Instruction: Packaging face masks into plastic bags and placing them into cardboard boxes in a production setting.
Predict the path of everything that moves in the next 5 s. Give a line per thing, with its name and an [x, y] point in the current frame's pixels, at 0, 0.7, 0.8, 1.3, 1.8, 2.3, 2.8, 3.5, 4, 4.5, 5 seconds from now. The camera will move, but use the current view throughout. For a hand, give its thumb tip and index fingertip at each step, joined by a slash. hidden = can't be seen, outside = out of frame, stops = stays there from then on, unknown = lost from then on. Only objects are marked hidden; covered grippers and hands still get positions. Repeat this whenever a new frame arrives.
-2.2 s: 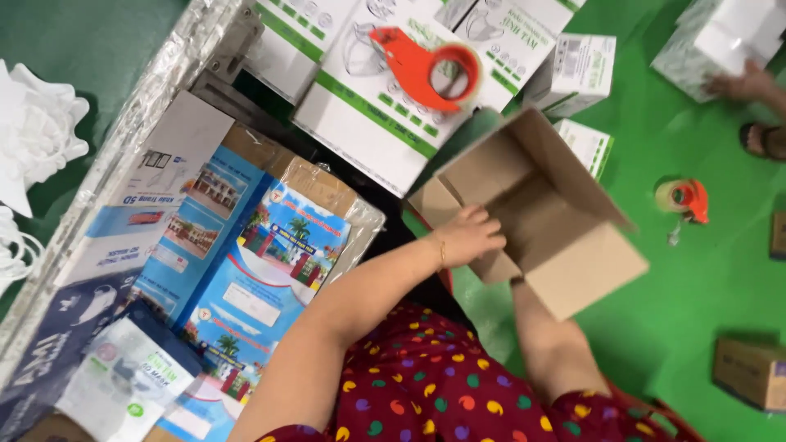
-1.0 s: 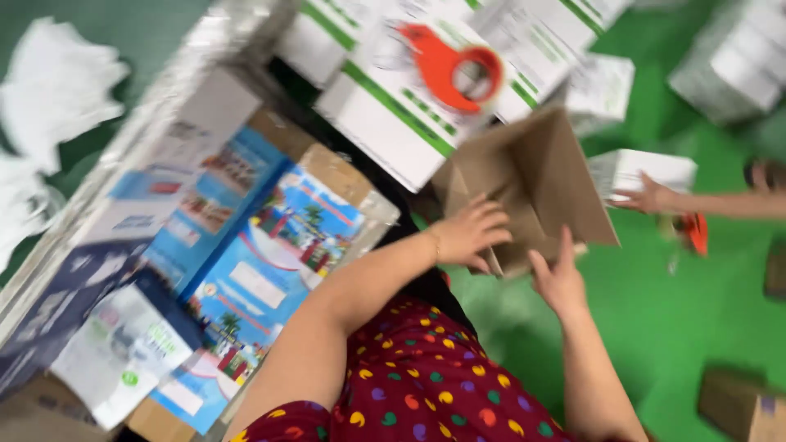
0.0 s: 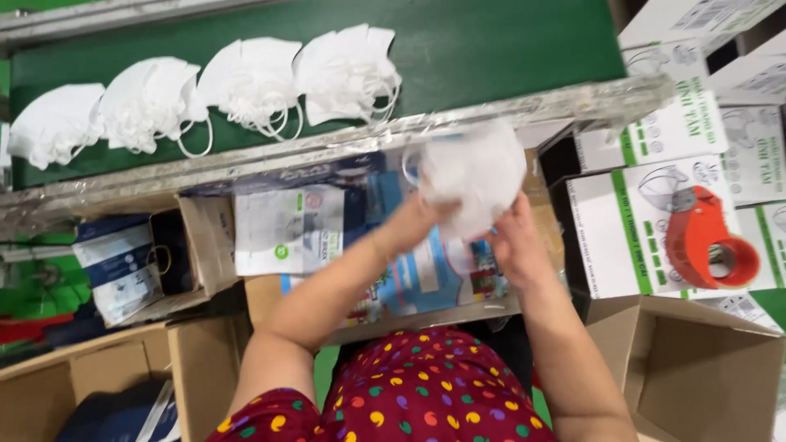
stack of white face masks: [473, 176] [430, 235] [429, 238] [426, 242] [415, 248] [465, 235] [388, 246] [410, 241] hidden hidden hidden
stack of white face masks: [348, 74] [348, 74] [348, 74] [348, 74] [348, 74] [348, 74] [348, 74] [348, 74] [348, 74] [348, 74] [470, 78]
white and navy plastic mask bag: [301, 230] [301, 230] [301, 230] [301, 230] [301, 230] [296, 212] [333, 211] [386, 260] [399, 269] [496, 198] [502, 191]
left hand: [448, 199]/[448, 175] [424, 260]/[427, 199] [427, 250]/[424, 194] [423, 260]/[429, 210] [418, 253]/[426, 213] [359, 227]/[356, 209] [387, 241]/[379, 231] [392, 224]/[389, 224] [413, 241]/[413, 235] [449, 133]/[446, 102] [458, 112]/[450, 98]
right hand: [494, 217]/[501, 183] [437, 250]/[448, 214] [439, 250]/[443, 219] [435, 255]/[443, 220] [423, 251]/[421, 229] [488, 235]/[484, 225] [419, 254]/[420, 237] [424, 262]/[417, 245] [429, 249]/[430, 231] [518, 209]/[516, 211] [527, 223]/[538, 197]

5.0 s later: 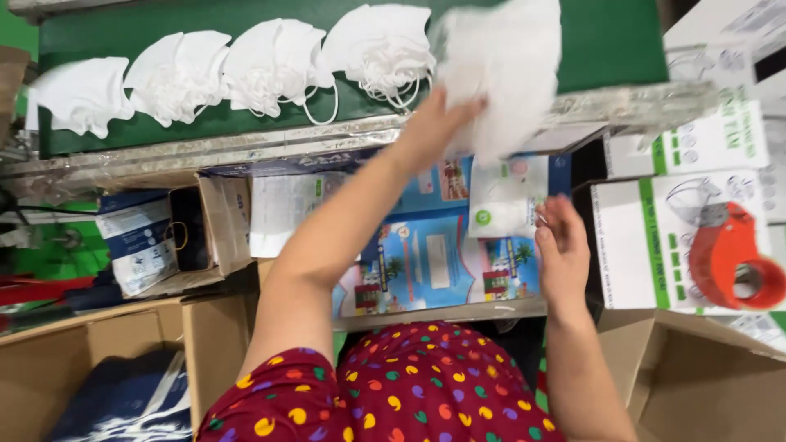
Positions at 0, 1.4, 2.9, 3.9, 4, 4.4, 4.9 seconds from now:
stack of white face masks: [501, 74] [420, 234] hidden hidden hidden hidden hidden
stack of white face masks: [378, 49] [378, 49] [378, 49] [378, 49] [378, 49] [378, 49] [508, 56]
white and navy plastic mask bag: [297, 211] [299, 209] [398, 279] [514, 191] stops
white and navy plastic mask bag: hidden hidden [389, 202] [340, 211] [313, 202] [283, 210] [283, 210]
left hand: [479, 108]/[470, 91] [359, 224]/[354, 213] [418, 253]/[412, 242] [318, 202]/[310, 189] [289, 194]/[270, 175] [465, 103]/[458, 61] [476, 95]/[470, 54]
right hand: [541, 230]/[555, 204] [428, 253]/[427, 227] [428, 261]/[429, 241] [547, 202]/[577, 175] [535, 215]/[549, 200] [429, 267]/[428, 261] [438, 268]/[437, 256]

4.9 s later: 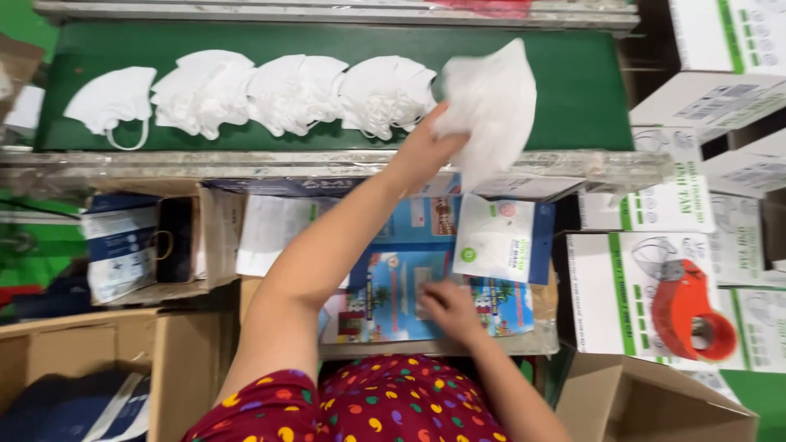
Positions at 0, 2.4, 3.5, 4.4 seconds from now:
stack of white face masks: [491, 108] [391, 276] [394, 261] [411, 276]
white and navy plastic mask bag: [282, 231] [282, 231] [281, 235] [370, 279]
left hand: [464, 139]/[459, 105] [387, 287]/[412, 253] [339, 246]/[336, 236] [385, 271]/[380, 254]
right hand: [424, 299]/[423, 287] [511, 398]/[554, 318] [413, 283]/[410, 260] [405, 297]/[404, 286]

